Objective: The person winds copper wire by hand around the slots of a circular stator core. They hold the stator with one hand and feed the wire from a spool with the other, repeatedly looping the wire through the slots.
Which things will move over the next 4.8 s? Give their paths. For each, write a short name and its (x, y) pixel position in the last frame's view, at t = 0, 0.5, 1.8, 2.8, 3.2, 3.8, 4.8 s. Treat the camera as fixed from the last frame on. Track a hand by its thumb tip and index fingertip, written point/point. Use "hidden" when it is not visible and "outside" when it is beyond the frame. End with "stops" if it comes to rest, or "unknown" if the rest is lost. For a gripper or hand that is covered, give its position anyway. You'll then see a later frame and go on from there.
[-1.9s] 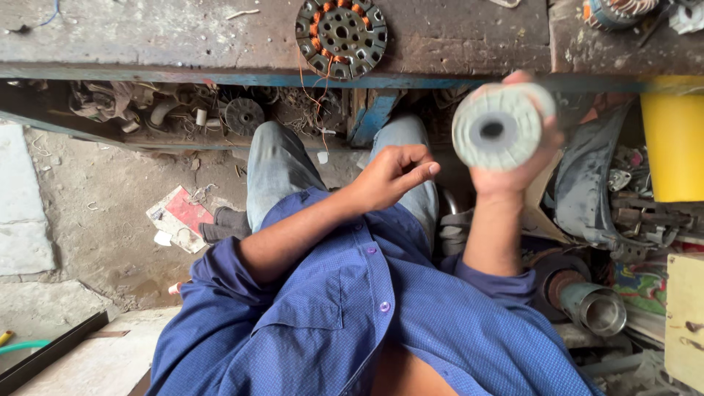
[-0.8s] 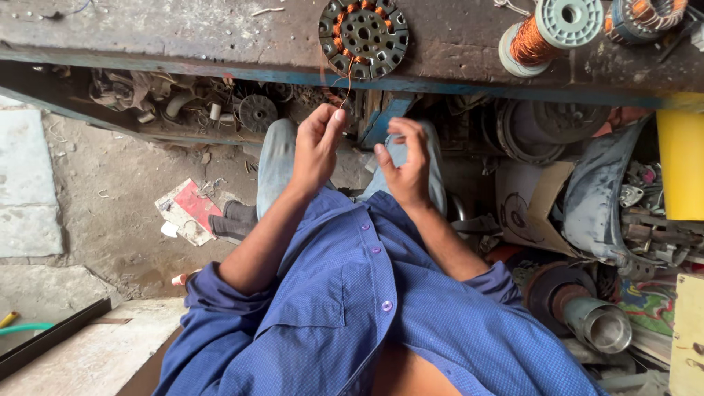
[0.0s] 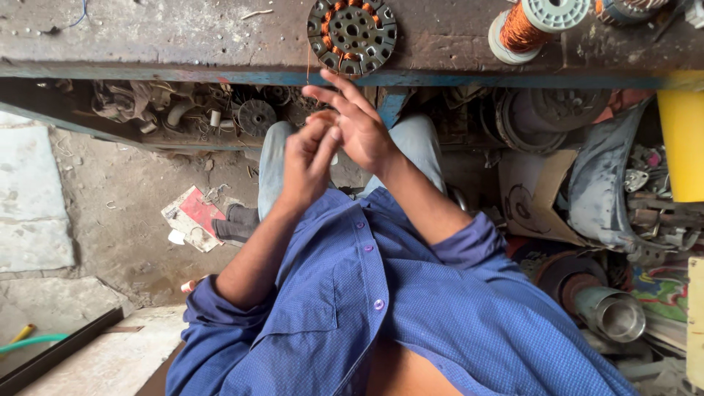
loose strand of copper wire: (328, 113) (313, 98) (334, 96) (352, 119) (395, 112) (365, 131) (365, 116)
left hand: (334, 127)/(334, 141) (300, 111)/(302, 129) (318, 70)/(323, 76) (356, 64)/(349, 41) (348, 60)/(348, 42) (353, 74)/(347, 42) (348, 88)/(347, 42)
right hand: (343, 100)/(327, 78) (362, 101)/(356, 119) (354, 112)/(346, 110) (357, 148)/(348, 148) (420, 139)/(413, 138) (377, 189)/(368, 185) (377, 132)/(376, 153)

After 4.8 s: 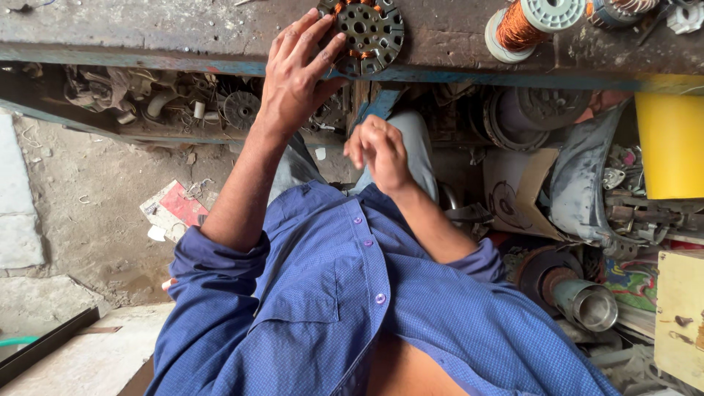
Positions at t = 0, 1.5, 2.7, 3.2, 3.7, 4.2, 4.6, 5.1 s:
loose strand of copper wire: (363, 110) (366, 114) (426, 113) (418, 103) (413, 97) (420, 100) (413, 94) (388, 115)
right hand: (372, 127)/(371, 148) (363, 158)/(368, 169) (472, 158)/(473, 179) (311, 197)/(330, 205) (433, 110)/(429, 138) (463, 115)/(440, 144) (460, 97)/(437, 121) (454, 129)/(420, 155)

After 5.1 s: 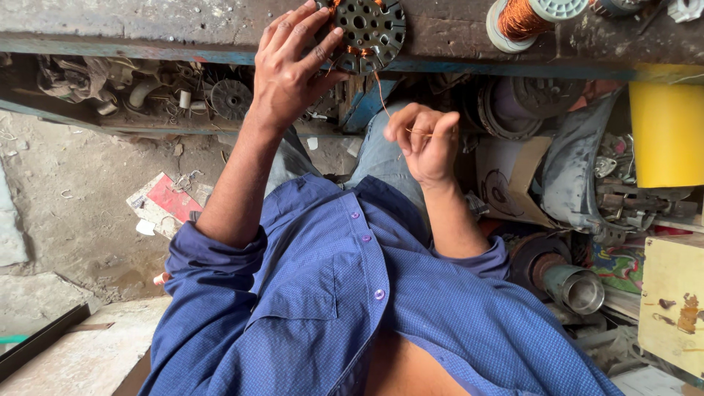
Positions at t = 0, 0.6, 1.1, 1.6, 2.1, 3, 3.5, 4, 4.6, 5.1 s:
loose strand of copper wire: (384, 106) (370, 101) (358, 103) (375, 110) (405, 107) hidden hidden (437, 105) (428, 105) (361, 104)
right hand: (453, 120)/(417, 147) (438, 102)/(407, 150) (348, 174)/(362, 168) (400, 130)/(386, 159) (478, 153)/(439, 179) (411, 131)/(402, 164) (489, 140)/(467, 178) (570, 136)/(514, 173) (553, 168)/(482, 137) (370, 131)/(376, 136)

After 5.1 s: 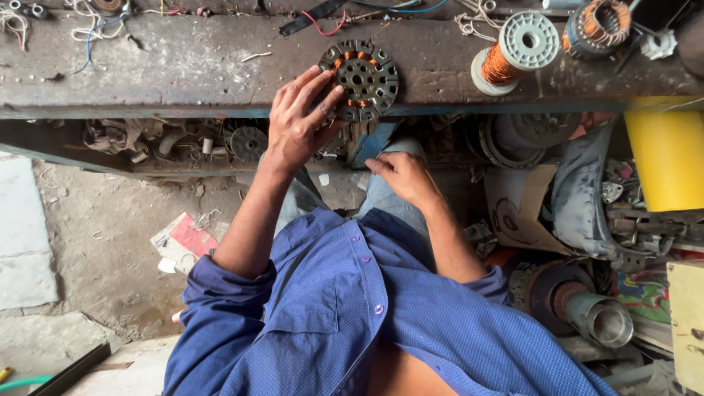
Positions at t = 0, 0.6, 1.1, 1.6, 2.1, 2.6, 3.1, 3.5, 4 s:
loose strand of copper wire: (364, 141) (390, 140) (350, 151) (344, 152) (379, 143) (422, 132) (406, 128) (361, 152) (364, 159)
right hand: (373, 165)/(379, 169) (405, 167)/(419, 192) (338, 192)/(366, 204) (330, 191)/(351, 201) (384, 184)/(392, 200) (463, 151)/(469, 180) (419, 176)/(411, 182) (352, 213)/(350, 199) (354, 200)/(361, 206)

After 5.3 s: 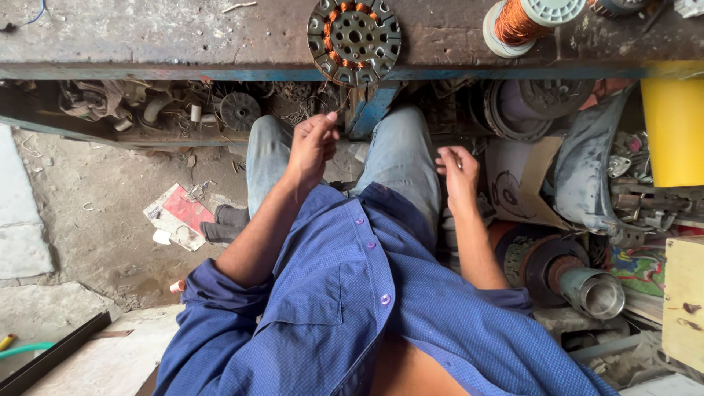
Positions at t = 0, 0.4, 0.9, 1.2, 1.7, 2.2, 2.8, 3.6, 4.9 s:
loose strand of copper wire: (334, 108) (352, 123) (375, 86) (385, 81) (350, 89) (380, 102) (398, 85) (389, 80) (380, 84)
left hand: (331, 114)/(330, 136) (345, 131)/(356, 157) (345, 96)/(320, 48) (343, 82)/(338, 39) (343, 81)/(337, 38) (332, 77)/(337, 39) (332, 76)/(337, 42) (343, 89)/(338, 45) (342, 87)/(332, 38)
right hand: (438, 149)/(435, 149) (376, 116)/(367, 97) (387, 95)/(384, 92) (398, 93)/(390, 93) (358, 105)/(351, 104) (393, 125)/(388, 125) (422, 106)/(412, 105) (419, 84)/(408, 81) (390, 98)/(385, 89)

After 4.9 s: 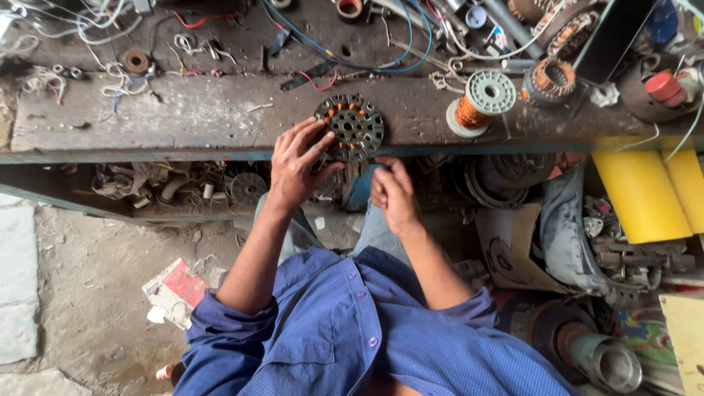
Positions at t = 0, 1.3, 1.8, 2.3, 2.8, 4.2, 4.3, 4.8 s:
round slotted stator core: (349, 126) (347, 131) (347, 132) (347, 130) (339, 135) (329, 147) (330, 148) (340, 148)
loose strand of copper wire: (371, 164) (340, 182) (357, 188) (384, 183) (340, 207) (340, 184) hidden hidden
left hand: (340, 167)/(332, 132) (340, 170)/(332, 136) (339, 170)/(332, 138) (340, 170)/(333, 136) (338, 171)/(323, 139) (325, 182)/(308, 146) (329, 169)/(309, 134) (330, 154)/(319, 129)
right hand: (379, 175)/(375, 168) (335, 200)/(331, 207) (363, 207)/(361, 213) (405, 211)/(414, 226) (345, 231)/(353, 239) (352, 187)/(342, 186) (361, 185)/(350, 185) (335, 201)/(324, 203)

